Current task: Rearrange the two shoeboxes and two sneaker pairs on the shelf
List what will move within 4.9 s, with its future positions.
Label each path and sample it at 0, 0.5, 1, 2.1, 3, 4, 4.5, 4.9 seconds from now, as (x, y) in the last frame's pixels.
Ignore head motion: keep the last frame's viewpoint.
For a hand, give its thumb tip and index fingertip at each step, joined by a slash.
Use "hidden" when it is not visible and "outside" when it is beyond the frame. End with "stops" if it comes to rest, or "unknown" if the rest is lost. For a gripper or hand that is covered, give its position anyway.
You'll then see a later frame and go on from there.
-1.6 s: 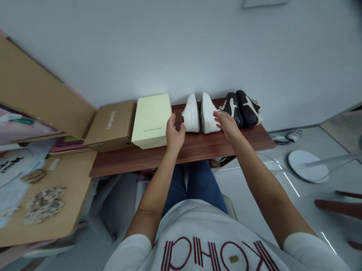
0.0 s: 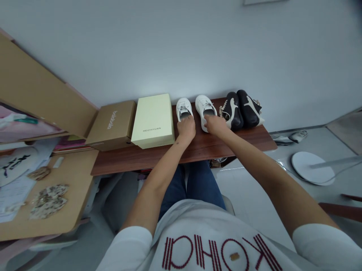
black sneaker with white stripe: (232, 111) (232, 111) (229, 109) (228, 108) (224, 108) (228, 111) (223, 113) (223, 113)
black sneaker with white stripe: (249, 108) (249, 108) (249, 108) (249, 106) (244, 105) (242, 105) (241, 110) (241, 110)
left hand: (193, 126)/(191, 121) (191, 126)/(190, 122) (216, 121)/(214, 113) (238, 125)/(234, 122) (235, 124)/(235, 119) (230, 109)/(228, 102) (153, 146)/(156, 150) (141, 144)/(146, 144)
right hand: (206, 126)/(206, 122) (203, 127)/(203, 124) (227, 111)/(227, 108) (249, 118)/(251, 115) (244, 120)/(246, 115) (241, 103)/(242, 99) (187, 135)/(189, 129) (166, 132)/(174, 126)

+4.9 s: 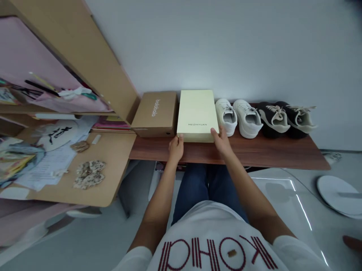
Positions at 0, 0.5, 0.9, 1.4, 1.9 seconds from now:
pale yellow shoebox: (197, 115) (198, 116) (208, 111) (198, 119) (202, 117)
left hand: (181, 136)/(182, 136) (181, 135)/(179, 129) (209, 137)/(195, 118) (200, 142)/(192, 133) (209, 131)/(203, 119)
right hand: (212, 129)/(215, 124) (213, 133)/(216, 127) (229, 130)/(213, 130) (220, 137)/(218, 135) (247, 126)/(248, 125)

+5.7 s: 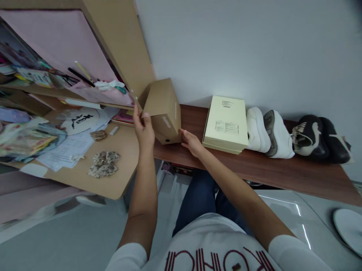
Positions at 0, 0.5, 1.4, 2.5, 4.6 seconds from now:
brown cardboard shoebox: (163, 111) (181, 111) (181, 114) (184, 115) (180, 114)
left hand: (148, 112)/(139, 108) (162, 122)/(164, 120) (163, 120)/(160, 120) unknown
right hand: (186, 127)/(179, 127) (195, 124)/(186, 126) (192, 137)/(197, 132) (201, 147)/(201, 133) (192, 118)/(203, 111)

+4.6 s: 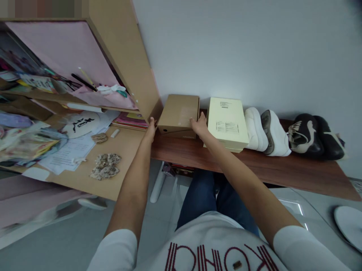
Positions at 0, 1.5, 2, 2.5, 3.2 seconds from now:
left hand: (151, 116)/(159, 119) (159, 109)/(158, 110) (153, 123)/(158, 122) (158, 125)/(159, 127) (154, 118)/(155, 115)
right hand: (191, 119)/(201, 112) (186, 123)/(184, 122) (181, 109)/(190, 108) (196, 116)/(198, 110) (186, 120)/(190, 116)

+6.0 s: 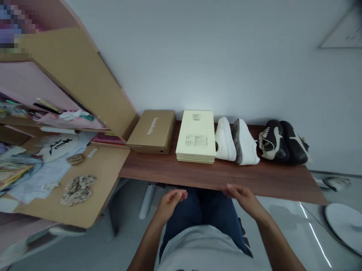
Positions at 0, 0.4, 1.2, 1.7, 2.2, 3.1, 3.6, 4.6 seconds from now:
left hand: (181, 191)/(182, 192) (181, 144)/(181, 143) (174, 151)/(178, 148) (177, 151)/(176, 144) (174, 151)/(171, 143) (164, 156)/(165, 151) (170, 153)/(175, 150) (179, 148)/(176, 142)
right hand: (226, 187)/(223, 189) (215, 149)/(206, 152) (213, 156)/(214, 147) (215, 154)/(216, 146) unknown

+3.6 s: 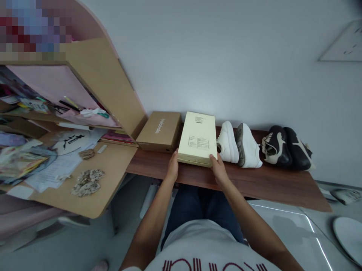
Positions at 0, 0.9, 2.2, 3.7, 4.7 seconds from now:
left hand: (175, 152)/(179, 150) (185, 147)/(182, 142) (180, 150)/(176, 145) unknown
right hand: (211, 155)/(212, 148) (206, 150)/(204, 144) (218, 155)/(209, 152) (250, 162)/(251, 159) (245, 155)/(245, 151)

